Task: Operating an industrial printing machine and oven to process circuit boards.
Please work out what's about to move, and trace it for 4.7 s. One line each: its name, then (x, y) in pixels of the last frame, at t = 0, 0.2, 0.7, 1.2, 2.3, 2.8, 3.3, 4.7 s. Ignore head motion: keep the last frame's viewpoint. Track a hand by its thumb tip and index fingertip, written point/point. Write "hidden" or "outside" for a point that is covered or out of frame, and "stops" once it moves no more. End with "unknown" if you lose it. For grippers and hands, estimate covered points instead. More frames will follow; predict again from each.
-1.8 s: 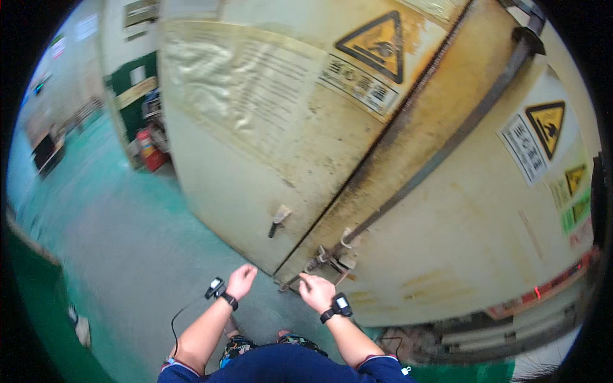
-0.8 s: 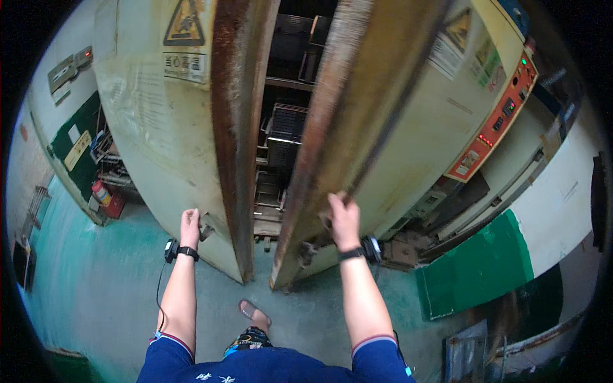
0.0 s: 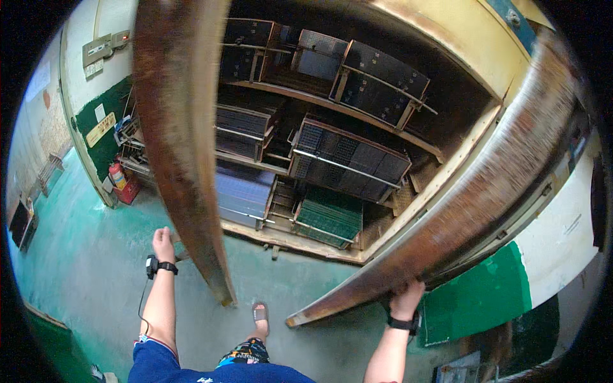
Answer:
cream oven door with taped instruction sheet: (174, 158) (192, 148) (198, 129) (207, 118) (207, 121) (211, 129) (211, 129) hidden
cream oven door with locking bar and warning stickers: (465, 220) (416, 181) (389, 152) (380, 143) (380, 143) (380, 143) (380, 143) hidden
metal latch lever: (308, 220) (308, 220) (308, 220) (314, 215) (280, 202) (290, 201) (290, 201) hidden
left hand: (162, 229)/(166, 235) (195, 211)/(196, 214) (231, 172)/(229, 174) (293, 69)/(281, 57) (284, 98)/(278, 81) outside (248, 294)/(244, 294) (124, 368)/(127, 369)
right hand: (402, 272)/(404, 271) (366, 232)/(368, 235) (300, 208)/(300, 197) (300, 232)/(303, 234) (259, 211)/(264, 211) (341, 322)/(347, 324) (284, 221)/(288, 224) (103, 242)/(105, 244)

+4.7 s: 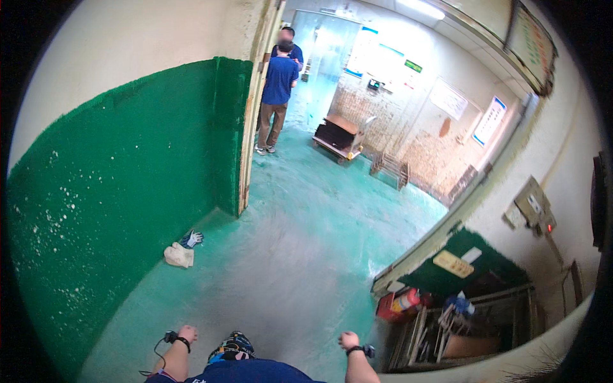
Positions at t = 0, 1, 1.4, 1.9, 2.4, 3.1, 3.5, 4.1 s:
left hand: (194, 334)/(194, 335) (242, 231)/(239, 235) (259, 220)/(259, 226) (281, 146)/(277, 148) (306, 115)/(306, 116) (302, 100)/(301, 102) (302, 97)/(304, 97) (301, 84)/(300, 84)
right hand: (339, 335)/(337, 336) (329, 279)/(330, 283) (353, 214)/(351, 217) (315, 153)/(313, 154) (291, 127)/(289, 128) (289, 111)/(289, 112) (294, 106)/(293, 106) (303, 88)/(302, 86)

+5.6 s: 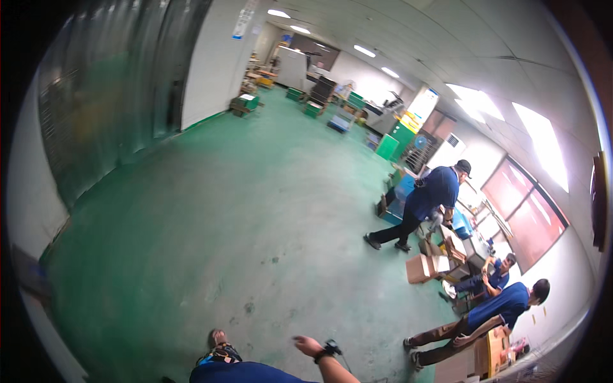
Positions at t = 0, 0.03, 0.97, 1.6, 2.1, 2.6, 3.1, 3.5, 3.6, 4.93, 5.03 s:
left hand: outside (181, 382)/(182, 382) (205, 277)/(203, 282) (258, 149)/(256, 152) (242, 172)/(239, 174) (270, 157)/(268, 159) (289, 119)/(288, 120) (286, 137)/(283, 138) (292, 139)/(290, 140) (331, 133)/(328, 133) (336, 134)/(334, 134)
right hand: (295, 344)/(293, 338) (307, 345)/(306, 341) (323, 205)/(321, 204) (314, 228)/(312, 233) (323, 168)/(322, 170) (330, 177)/(330, 178) (324, 167)/(323, 170) (345, 132)/(344, 133) (349, 122)/(348, 123) (373, 127)/(374, 127) (371, 132)/(372, 133)

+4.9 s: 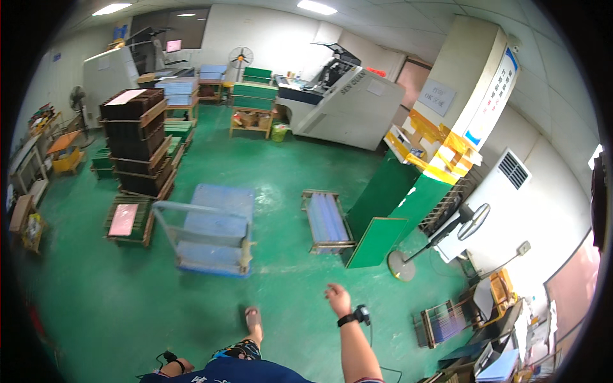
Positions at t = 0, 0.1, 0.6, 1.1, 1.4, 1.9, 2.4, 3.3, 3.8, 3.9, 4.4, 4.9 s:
left hand: (195, 369)/(191, 371) (209, 348)/(206, 352) (280, 226)/(277, 228) (227, 266)/(228, 269) (250, 253)/(247, 259) (247, 140)/(245, 144) (224, 189)/(226, 193) (200, 102)/(199, 102) (208, 95)/(208, 97) (208, 95)/(208, 96) (227, 82)/(228, 84) (213, 99)/(213, 100)
right hand: (328, 296)/(327, 291) (323, 307)/(324, 304) (332, 329)/(332, 333) (350, 174)/(349, 174) (324, 159)/(322, 160) (305, 179)/(306, 182) (260, 127)/(259, 128) (228, 87)/(227, 87) (226, 84)/(225, 85) (229, 87)/(229, 88) (234, 97)/(234, 99) (252, 94)/(252, 96)

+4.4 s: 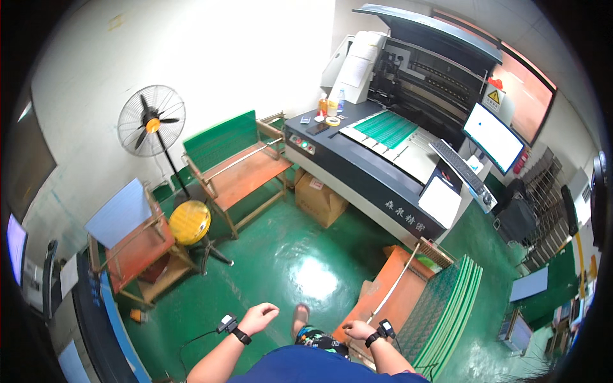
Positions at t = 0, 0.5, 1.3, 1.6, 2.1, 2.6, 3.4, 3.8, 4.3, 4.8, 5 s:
large green circuit board panel: (386, 128) (386, 128) (386, 128) (386, 128) (391, 129) (390, 128) (399, 145) (400, 157) (395, 159) (392, 162) (391, 164)
left hand: (276, 312)/(276, 311) (220, 307)/(216, 303) (345, 155)/(342, 156) (347, 157)/(343, 157) (348, 159)/(345, 159) (350, 136)/(357, 142) (371, 122)/(378, 126) (383, 132)/(390, 137) (389, 134)/(395, 141) (385, 129)/(391, 134) (385, 131)/(390, 138)
right hand: (346, 331)/(343, 327) (333, 249)/(331, 248) (408, 179)/(409, 180) (410, 162)/(409, 163) (402, 152)/(400, 153) (394, 142)/(397, 144) (360, 165)/(364, 166) (348, 165)/(354, 167) (343, 163)/(351, 165) (355, 164)/(364, 166) (357, 162)/(366, 164)

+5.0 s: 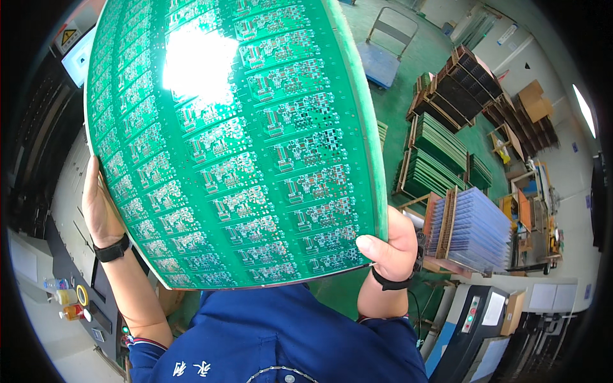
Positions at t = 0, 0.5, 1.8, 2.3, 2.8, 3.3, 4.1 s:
large green circuit board panel: (225, 134) (241, 141) (251, 148) (333, 84) (288, 140) (302, 136) (295, 149)
right hand: (363, 242)/(351, 212) (368, 254)/(357, 221) (367, 265)/(361, 226) (419, 222)/(415, 210) (398, 195)/(403, 198) (388, 162)/(397, 155) (379, 164)/(382, 166)

